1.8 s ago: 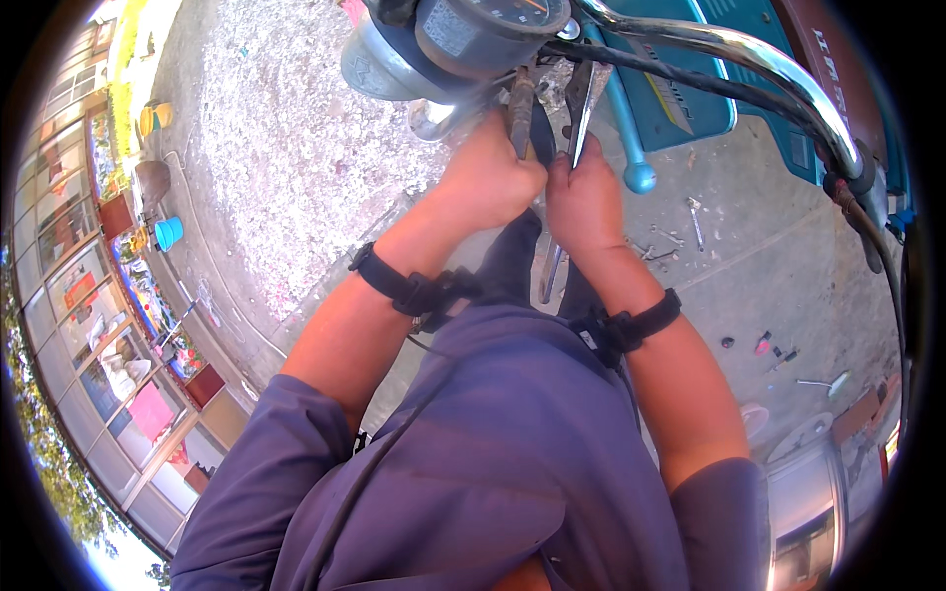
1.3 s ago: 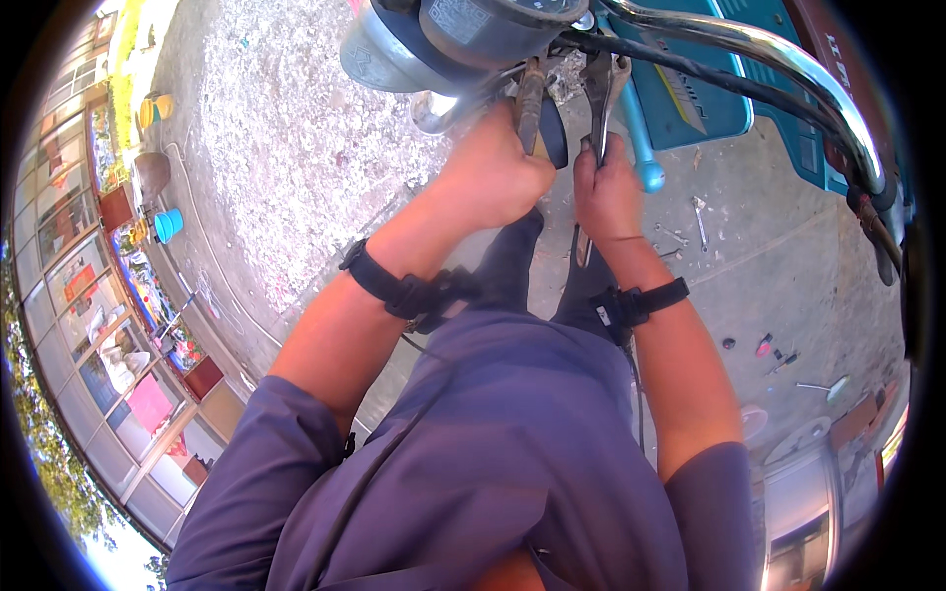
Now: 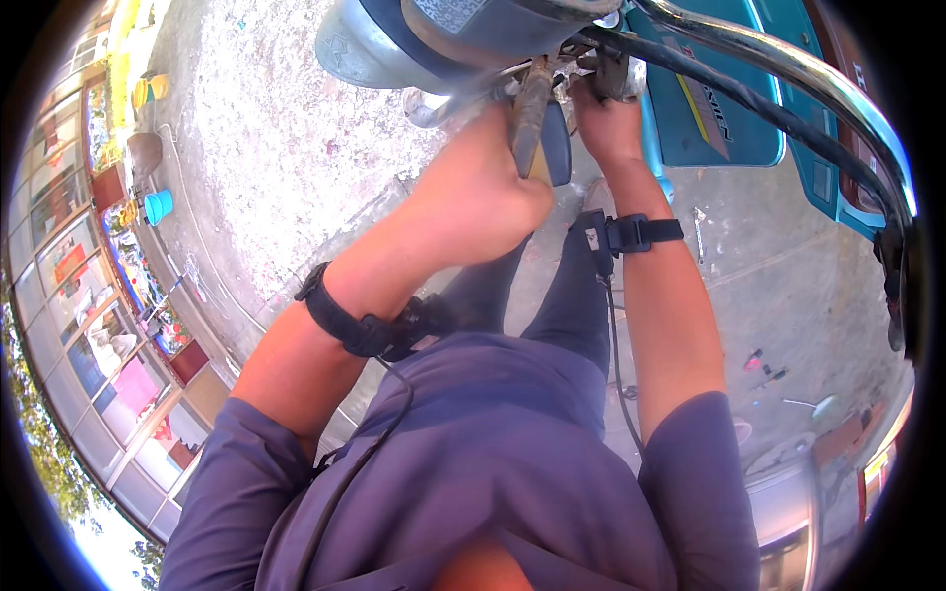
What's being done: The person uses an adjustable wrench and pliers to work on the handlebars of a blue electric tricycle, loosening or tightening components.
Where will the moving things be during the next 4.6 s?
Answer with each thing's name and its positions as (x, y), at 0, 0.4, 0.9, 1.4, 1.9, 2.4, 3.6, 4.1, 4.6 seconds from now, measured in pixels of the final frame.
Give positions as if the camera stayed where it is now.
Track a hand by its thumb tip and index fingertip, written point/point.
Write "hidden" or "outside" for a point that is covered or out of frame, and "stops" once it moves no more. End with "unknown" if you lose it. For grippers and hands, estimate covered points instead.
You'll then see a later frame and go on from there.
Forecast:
silver adjustable wrench: (615, 77) (623, 159) (670, 202) (683, 211) (723, 221) (734, 227) (657, 220) (647, 83) (641, 127)
rusty metal pliers: (531, 112) (534, 116) (544, 111) (548, 112) (549, 111) (550, 109) (546, 107) (548, 99) (540, 110)
right hand: (575, 79)/(588, 63) (599, 130)/(605, 126) (639, 140)/(637, 136) (651, 129)/(637, 131) (668, 118)/(650, 131) (680, 97)/(650, 114) (624, 115)/(620, 111) (618, 77)/(614, 70) (648, 65)/(626, 74)

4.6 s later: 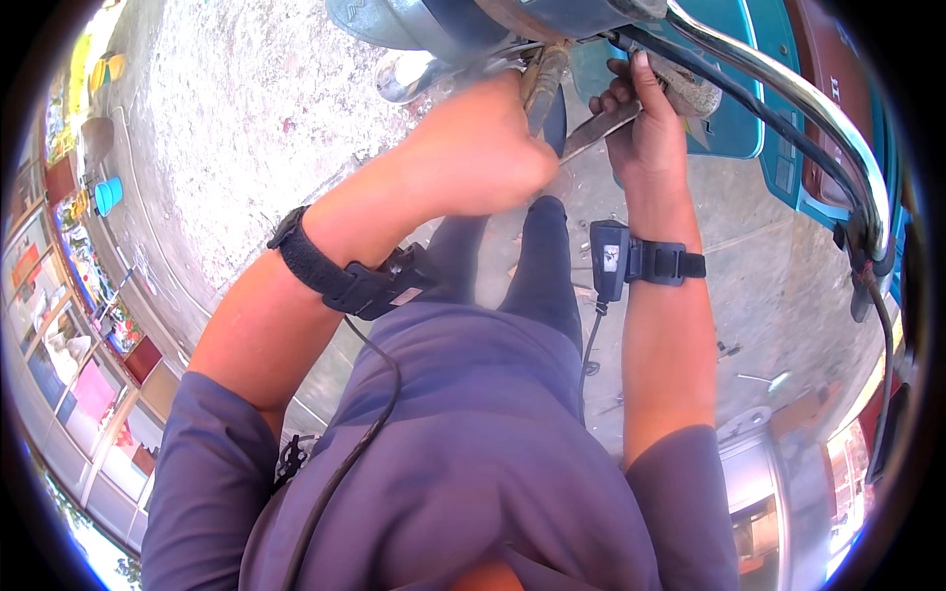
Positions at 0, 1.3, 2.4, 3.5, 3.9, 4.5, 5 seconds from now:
silver adjustable wrench: (628, 112) (617, 121) (630, 112) (625, 123) (631, 117) (666, 198) (710, 252)
rusty metal pliers: (542, 89) (536, 91) (535, 91) (533, 91) (535, 90) (518, 80) (494, 98)
left hand: (531, 145)/(507, 120) (529, 142)/(506, 109) (535, 149)/(511, 100) (525, 146)/(513, 95) (526, 143)/(517, 83) (510, 138)/(503, 71) (522, 155)/(505, 93)
right hand: (642, 58)/(618, 63) (642, 47)/(615, 52) (653, 42)/(637, 45) (631, 51)/(612, 49) (640, 58)/(637, 43) (663, 156)/(650, 142) (726, 206)/(712, 193)

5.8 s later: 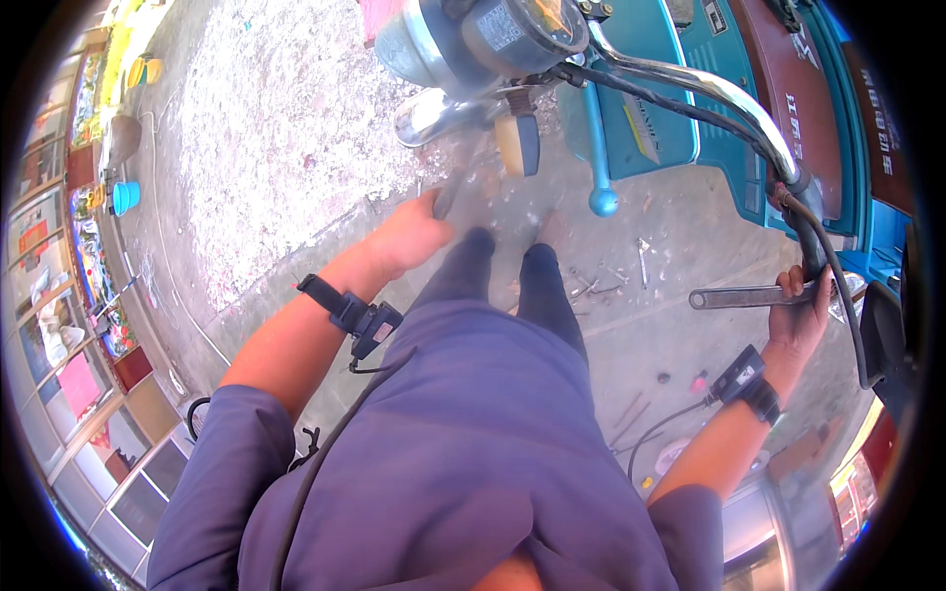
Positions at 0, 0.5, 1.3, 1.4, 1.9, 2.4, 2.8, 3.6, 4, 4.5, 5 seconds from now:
silver adjustable wrench: (769, 295) (751, 349) (711, 383) (697, 395) (653, 382) (632, 350) (552, 293) (516, 150) (548, 115) (561, 109) (529, 117)
rusty metal pliers: (451, 189) (439, 194) (365, 155) (370, 155) (383, 149) (371, 189) (461, 241) (364, 162) (363, 142) (370, 132) (367, 129)
left hand: (448, 232)/(451, 209) (442, 234)/(447, 214) (374, 191)/(389, 171) (377, 190)/(392, 172) (388, 191)/(409, 164) (374, 234)/(396, 213) (434, 292)/(454, 261) (339, 188)/(363, 158) (334, 171)/(354, 153) (341, 157)/(357, 144) (348, 148)/(363, 132)
right hand: (829, 278)/(818, 256) (807, 319)/(796, 292) (673, 356)/(716, 239) (649, 350)/(705, 224) (623, 311)/(683, 198) (664, 282)/(652, 264) (549, 260)/(553, 239) (534, 106)/(520, 119) (562, 68)/(549, 89) (573, 66)/(556, 90) (539, 76)/(534, 91)

